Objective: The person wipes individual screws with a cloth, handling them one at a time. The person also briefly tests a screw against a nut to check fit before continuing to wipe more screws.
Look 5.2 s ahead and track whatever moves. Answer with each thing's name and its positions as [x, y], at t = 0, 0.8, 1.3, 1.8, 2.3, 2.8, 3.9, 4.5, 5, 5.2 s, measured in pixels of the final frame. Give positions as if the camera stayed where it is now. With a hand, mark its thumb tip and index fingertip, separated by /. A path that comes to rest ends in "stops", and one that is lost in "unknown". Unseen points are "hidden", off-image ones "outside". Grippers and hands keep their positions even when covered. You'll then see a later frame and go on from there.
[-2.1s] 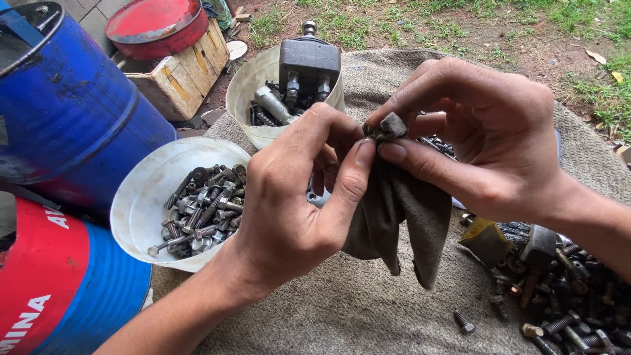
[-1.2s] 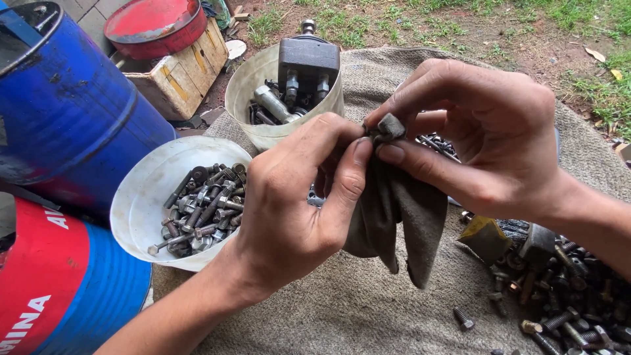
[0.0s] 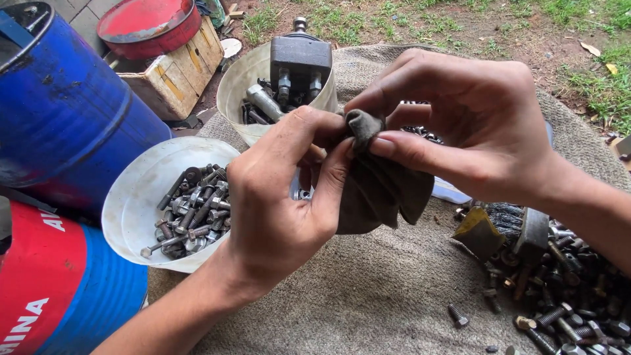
dark grey cloth: [383, 181] [379, 185] [384, 182] [393, 173] [383, 176] [384, 183] [395, 174] [389, 127] [382, 145] [377, 147]
short dark hex bolt: [457, 317] [457, 317] [457, 317] [457, 317] [457, 317] [457, 317] hidden [431, 171] hidden hidden
left hand: [349, 139]/[349, 145] [342, 138]/[348, 145] [332, 140]/[357, 133] [344, 139]/[353, 132] [338, 135]/[344, 134] [353, 150]/[353, 142] [436, 320]/[440, 321] [417, 187]/[413, 193] [340, 112]/[343, 103] [337, 110]/[340, 102]
right hand: [380, 148]/[360, 106] [377, 141]/[360, 110] [383, 144]/[375, 118] [388, 119]/[384, 96] [382, 140]/[382, 103] [381, 145]/[380, 126] [388, 109]/[397, 105] [382, 106]/[390, 86] [397, 93]/[390, 65] [388, 110]/[380, 67]

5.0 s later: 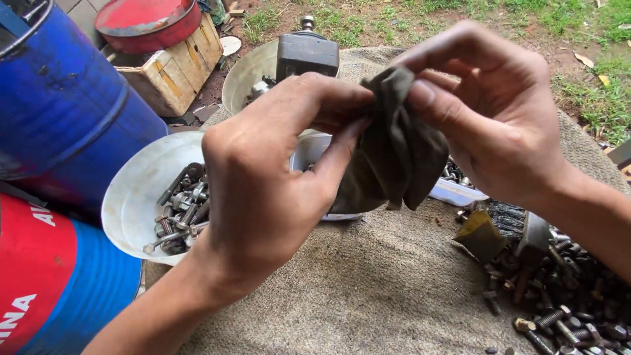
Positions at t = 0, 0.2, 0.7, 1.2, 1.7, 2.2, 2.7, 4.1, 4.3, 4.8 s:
dark grey cloth: [396, 146] [392, 149] [397, 158] [399, 165] [398, 164] [403, 158] [416, 159] [391, 155] [388, 158] [392, 160]
short dark hex bolt: hidden hidden hidden hidden hidden hidden [387, 108] [372, 101] hidden hidden
left hand: [360, 111]/[365, 102] [357, 109]/[362, 101] [367, 115]/[365, 112] [371, 121]/[372, 124] [369, 123]/[364, 149] [379, 128]/[368, 114] [377, 118]/[375, 112] [368, 110]/[370, 100] [369, 109]/[368, 102] [374, 119]/[363, 138]
right hand: [415, 94]/[408, 66] [405, 112]/[398, 68] [394, 123]/[404, 85] [396, 122]/[398, 92] [398, 127]/[404, 88] [401, 111]/[416, 81] [423, 100]/[445, 70] [408, 102]/[406, 65] [399, 107]/[399, 69] [379, 123]/[387, 89]

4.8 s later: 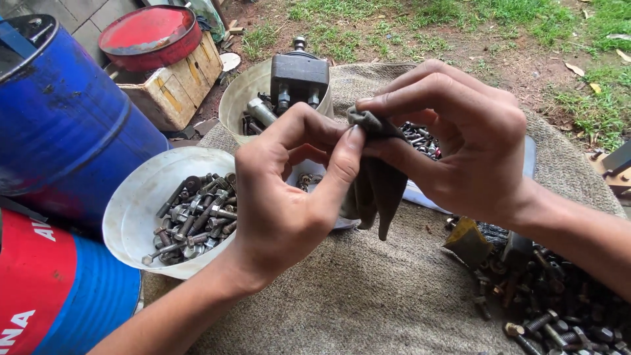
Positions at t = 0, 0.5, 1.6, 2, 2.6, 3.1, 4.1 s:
dark grey cloth: [379, 173] [384, 176] [368, 179] [371, 177] [369, 159] [384, 138] [381, 171]
short dark hex bolt: hidden hidden [359, 114] [342, 108] [341, 104] [352, 119] hidden
left hand: [359, 136]/[350, 154] [365, 142]/[353, 146] [351, 127]/[351, 128] [334, 118]/[334, 110] [337, 116]/[334, 121] [349, 128]/[343, 136] [362, 136]/[362, 156]
right hand: [366, 139]/[372, 108] [364, 129]/[373, 112] [376, 134]/[389, 123] [411, 126]/[408, 134] [388, 130]/[390, 115] [422, 114]/[395, 88] [388, 135]/[379, 115]

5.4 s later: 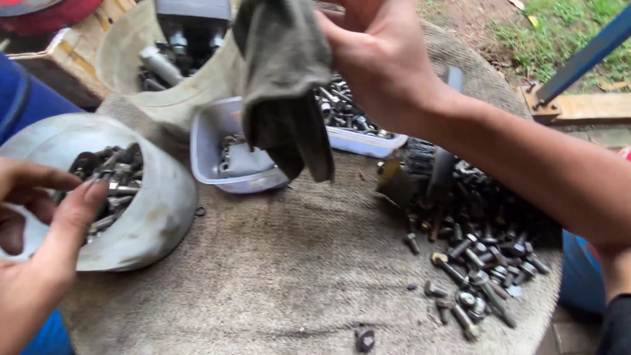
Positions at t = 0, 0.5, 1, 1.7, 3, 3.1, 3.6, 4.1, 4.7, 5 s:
dark grey cloth: [284, 84] [293, 77] [295, 53] [259, 97] [269, 129] [265, 125] [278, 89] [271, 131] [276, 86] [293, 75]
short grey hex bolt: [411, 243] [403, 207] [391, 157] hidden hidden hidden [217, 79] [203, 79] [184, 78] outside
left hand: [103, 186]/[81, 188] [433, 254]/[391, 241] [366, 175]/[367, 140] [230, 86]/[204, 76] [209, 94]/[228, 108] [198, 87]/[215, 127] [211, 89]/[219, 89] [217, 115]/[245, 98] [177, 78]/[199, 81] outside/[4, 112]
right hand: [294, 12]/[280, 3] [306, 2]/[337, 48] [308, 1]/outside [267, 83]/[249, 40] [266, 93]/[254, 57] [268, 96]/[253, 61] [287, 43]/[271, 12] [268, 104]/[261, 77] [277, 19]/outside [296, 10]/outside

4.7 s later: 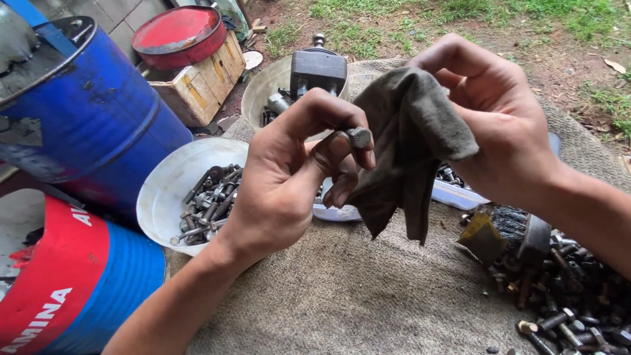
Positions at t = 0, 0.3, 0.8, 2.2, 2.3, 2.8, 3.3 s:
dark grey cloth: [406, 146] [412, 135] [415, 143] [403, 149] [390, 158] [400, 179] [400, 161]
short grey hex bolt: [357, 138] [205, 122] hidden hidden hidden hidden hidden
small round-headed screw: [498, 280] [498, 280] [498, 280] [378, 127] stops
left hand: [353, 137]/[362, 139] [205, 132]/[205, 139] [465, 296]/[474, 297] [357, 126]/[364, 116] [347, 131]/[363, 119] [346, 141]/[374, 128] [364, 128]/[357, 113]
right hand: [423, 100]/[412, 83] [428, 89]/[430, 61] [429, 93]/[423, 74] [414, 122]/[411, 88] [405, 143]/[402, 102] [416, 134]/[410, 110] [422, 113]/[409, 90]

